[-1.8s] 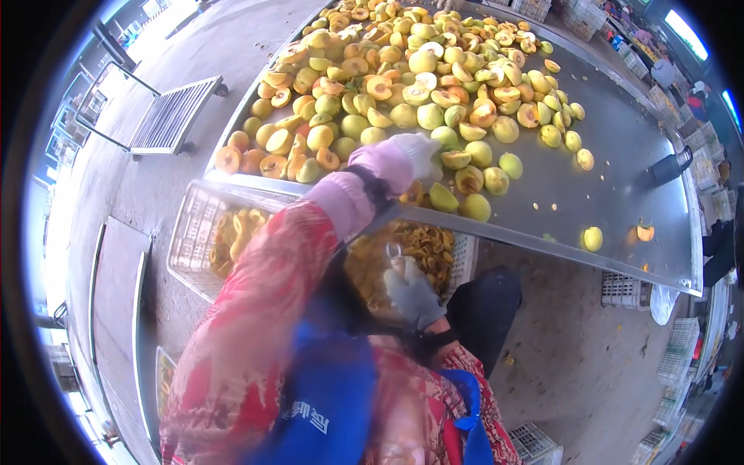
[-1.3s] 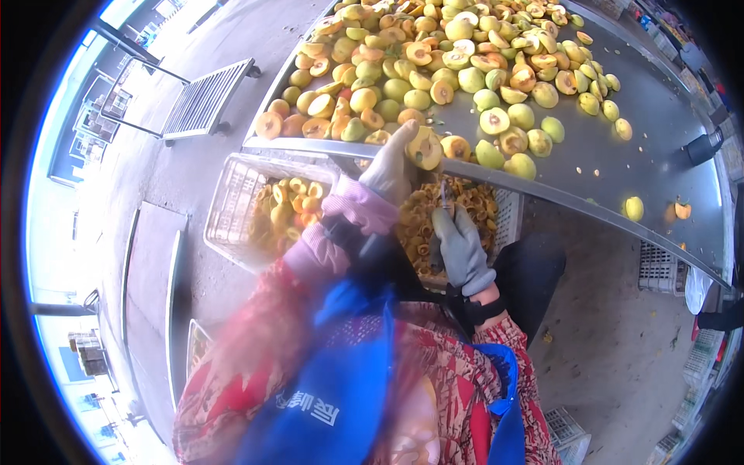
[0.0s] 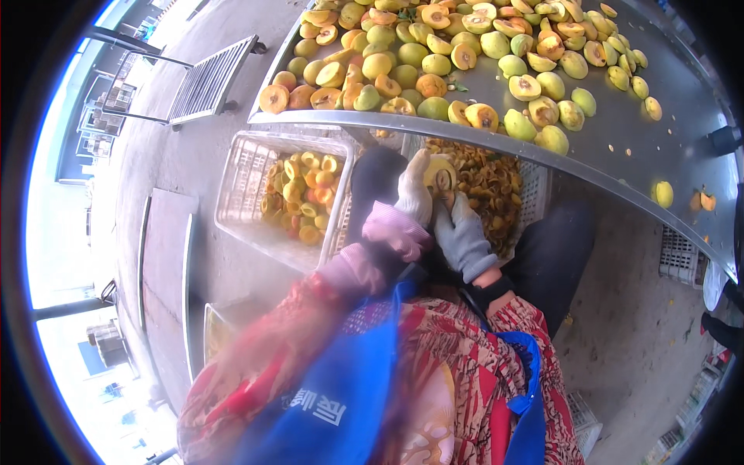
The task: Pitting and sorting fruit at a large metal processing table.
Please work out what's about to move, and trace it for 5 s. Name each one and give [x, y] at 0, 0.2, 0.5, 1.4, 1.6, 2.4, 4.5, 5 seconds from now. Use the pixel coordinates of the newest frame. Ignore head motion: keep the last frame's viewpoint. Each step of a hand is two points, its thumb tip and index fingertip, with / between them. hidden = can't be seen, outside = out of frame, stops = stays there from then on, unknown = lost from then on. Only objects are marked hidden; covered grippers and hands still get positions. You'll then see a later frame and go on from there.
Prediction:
metal loop pitting tool: [445, 188] [444, 189] [446, 193] [451, 203] hidden hidden [459, 198] [453, 196]
left hand: [422, 152]/[443, 156] [417, 154]/[437, 154] [425, 157]/[446, 163] [443, 148]/[453, 160] [436, 148]/[445, 157] [465, 183]/[467, 187] [373, 71]/[363, 59] [439, 36]/[407, 28]
right hand: [440, 202]/[444, 202] [438, 204]/[444, 205] [442, 203]/[438, 205] [444, 205]/[435, 220] [436, 230]/[430, 219] [447, 239]/[447, 245] [451, 218]/[453, 210] [443, 220]/[448, 204]

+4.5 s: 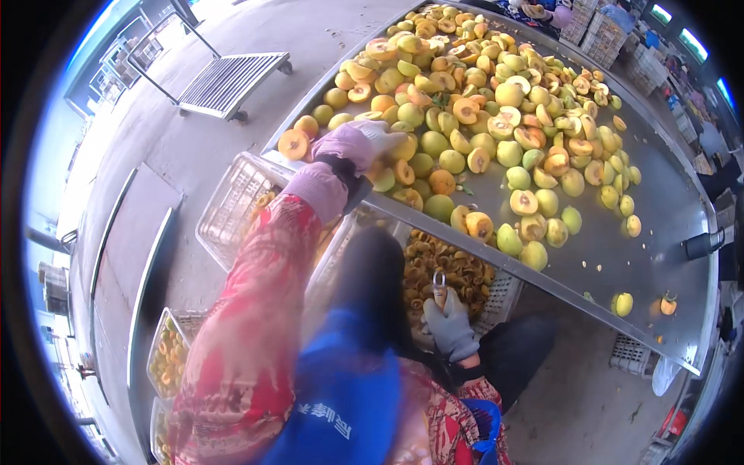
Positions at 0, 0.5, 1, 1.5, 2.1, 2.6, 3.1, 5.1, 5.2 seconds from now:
metal loop pitting tool: [439, 288] [435, 285] hidden hidden [460, 274] [442, 277] [445, 284] [418, 285] [452, 287]
orange peach half: hidden hidden hidden [531, 199] [440, 270] [438, 261] [448, 265] [386, 216] hidden
left hand: [399, 154]/[393, 136] [465, 135]/[438, 114] [532, 140]/[533, 126] [525, 208]/[533, 197] [441, 269]/[446, 278] [437, 253]/[449, 249] [441, 246]/[448, 245] [390, 190]/[400, 192] [361, 188]/[351, 172]
right hand: [429, 304]/[431, 297] [422, 305]/[428, 290] [443, 296]/[447, 286] [477, 296]/[482, 279] [449, 286]/[458, 271] [437, 291]/[439, 291] [438, 285]/[429, 287] [436, 308]/[438, 311] [440, 299]/[444, 300]

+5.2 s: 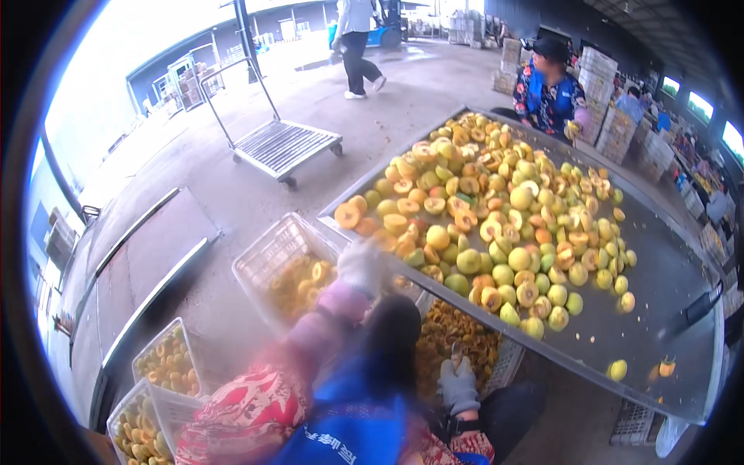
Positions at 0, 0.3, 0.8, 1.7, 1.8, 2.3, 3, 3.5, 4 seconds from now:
metal loop pitting tool: [456, 355] [447, 347] [452, 345] [444, 342] [442, 343] [438, 346] [443, 356] [448, 356] [448, 349]
orange-yellow peach half: hidden hidden [475, 243] [445, 332] [445, 331] [442, 333] [450, 345] [455, 344] hidden
left hand: [391, 256]/[384, 243] [474, 260]/[472, 245] [477, 251]/[481, 242] [444, 306]/[450, 312] [445, 304]/[451, 312] [447, 303]/[451, 313] [461, 328]/[459, 339] [461, 314]/[467, 329] [452, 252]/[443, 242]
right hand: [444, 364]/[447, 366] [439, 358]/[441, 355] [436, 360]/[435, 363] [438, 346]/[438, 348] [438, 344]/[435, 346] [434, 350]/[426, 355] [435, 367]/[441, 376] [442, 366]/[435, 377] [440, 359]/[443, 360]

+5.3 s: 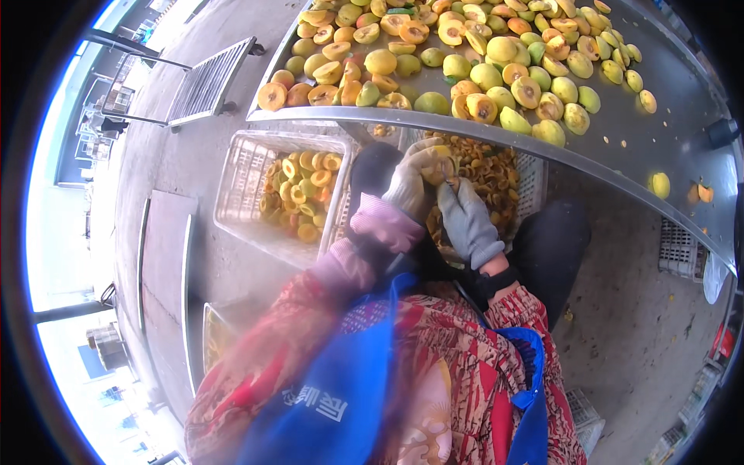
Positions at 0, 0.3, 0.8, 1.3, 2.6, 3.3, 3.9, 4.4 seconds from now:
metal loop pitting tool: [451, 176] [449, 176] [447, 178] [449, 182] [477, 177] [455, 186] stops
pale yellow peach half: [438, 165] [440, 163] [443, 166] [446, 169] [454, 179] [447, 176] stops
left hand: [432, 151]/[439, 142] [423, 139]/[436, 142] [431, 140]/[438, 141] [436, 139]/[442, 141] [449, 172]/[452, 161] [438, 145]/[454, 153] [429, 146]/[446, 150] [436, 147]/[445, 150]
right hand: [445, 187]/[447, 192] [441, 189]/[446, 189] [441, 184]/[432, 186] [441, 188]/[431, 191] [470, 187]/[458, 184] [450, 193]/[455, 197] [446, 188]/[449, 193] [446, 189]/[439, 197]

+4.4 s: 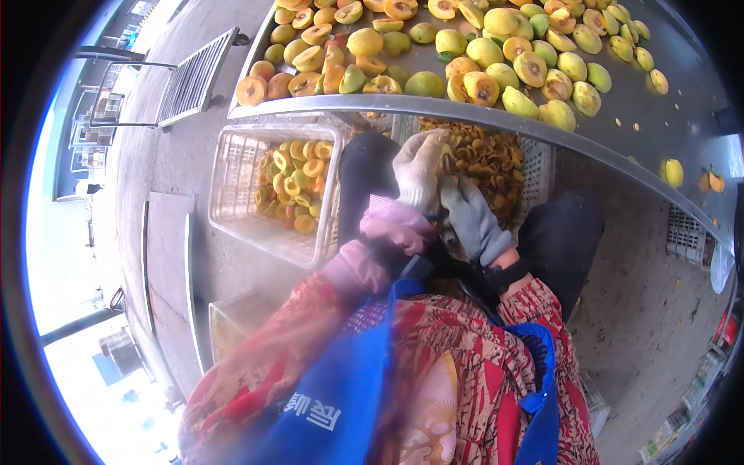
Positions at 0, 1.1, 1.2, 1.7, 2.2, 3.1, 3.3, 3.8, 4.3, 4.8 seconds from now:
metal loop pitting tool: [449, 172] [448, 184] [449, 184] [449, 193] [449, 201] hidden hidden hidden hidden hidden
pale yellow peach half: [446, 160] [442, 171] [444, 171] [447, 176] [448, 181] [450, 193] [454, 185] [461, 170] [466, 159] hidden
left hand: [430, 135]/[441, 136] [435, 143]/[448, 144] [441, 144]/[454, 146] [452, 151]/[455, 150] [455, 161]/[456, 162] [463, 163]/[465, 166] [468, 179]/[469, 173] [450, 158]/[453, 158] [454, 139]/[456, 139] [283, 143]/[267, 139]
right hand: [444, 181]/[436, 188] [443, 195]/[438, 208] [443, 197]/[440, 211] [440, 201]/[442, 209] [439, 210]/[442, 227] [448, 226]/[453, 238] [446, 227]/[444, 239] [435, 203]/[452, 199] [460, 181]/[478, 171] [451, 223]/[452, 214]

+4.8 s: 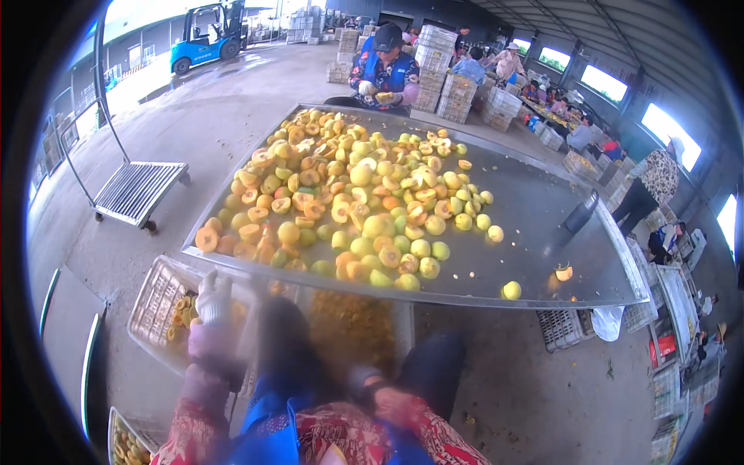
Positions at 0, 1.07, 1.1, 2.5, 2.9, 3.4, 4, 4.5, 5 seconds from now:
metal loop pitting tool: hidden [364, 312] [361, 311] [376, 310] [360, 321] [345, 322] [344, 325] hidden hidden
golden peach half: hidden [355, 235] [349, 242] [357, 314] [341, 313] [342, 315] [344, 316] [345, 321] [291, 282]
left hand: [227, 281]/[214, 274] [356, 237]/[359, 229] [351, 248]/[355, 239] [343, 303]/[350, 307] [324, 293]/[340, 298] [330, 298]/[340, 302] [335, 292]/[345, 300] [343, 301]/[351, 310] [284, 260]/[293, 262]
right hand: [341, 378]/[341, 372] [355, 324]/[359, 325] [357, 322]/[362, 323] [360, 322]/[358, 315] [354, 327]/[352, 334] [340, 326]/[342, 335] [341, 325]/[340, 333] [345, 332]/[345, 345] [338, 348]/[340, 356]

